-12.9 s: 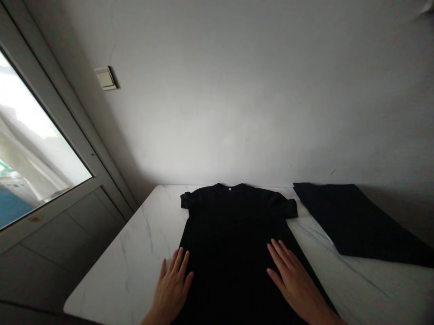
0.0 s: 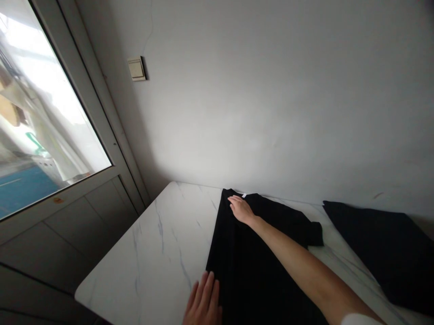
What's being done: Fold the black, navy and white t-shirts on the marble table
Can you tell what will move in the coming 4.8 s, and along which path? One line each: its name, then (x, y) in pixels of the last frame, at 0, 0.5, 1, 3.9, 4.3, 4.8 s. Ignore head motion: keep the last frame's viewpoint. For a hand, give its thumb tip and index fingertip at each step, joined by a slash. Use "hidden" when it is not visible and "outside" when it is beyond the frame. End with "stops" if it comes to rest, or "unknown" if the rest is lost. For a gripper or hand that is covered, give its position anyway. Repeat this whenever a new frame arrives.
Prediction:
black t-shirt: (261, 257) (254, 248) (255, 249) (250, 261) (249, 241) (251, 236)
left hand: (213, 304)/(219, 285) (234, 294)/(226, 265) (233, 296)/(228, 267) (202, 287)/(202, 275) (232, 200)/(239, 198) (232, 198)/(236, 198)
right hand: (232, 204)/(227, 198) (217, 203)/(220, 194) (215, 204)/(219, 195) (254, 207)/(258, 207) (247, 210)/(247, 208) (247, 210)/(252, 200)

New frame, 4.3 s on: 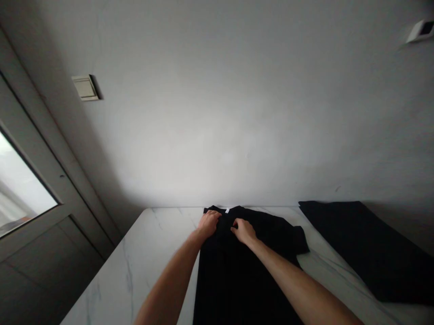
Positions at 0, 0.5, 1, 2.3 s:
left hand: (216, 221)/(223, 216) (217, 217)/(221, 216) (216, 215)/(221, 213) (225, 226)/(221, 214)
right hand: (233, 228)/(233, 225) (234, 229)/(236, 216) (232, 234)/(235, 219) (235, 250)/(236, 229)

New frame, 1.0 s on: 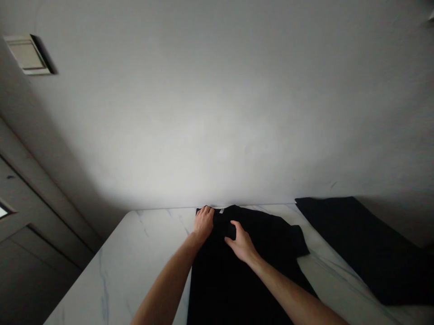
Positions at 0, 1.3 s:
black t-shirt: (237, 266) (242, 280)
left hand: (209, 217)/(214, 215) (220, 229)/(215, 215)
right hand: (227, 238)/(229, 221) (230, 257)/(231, 232)

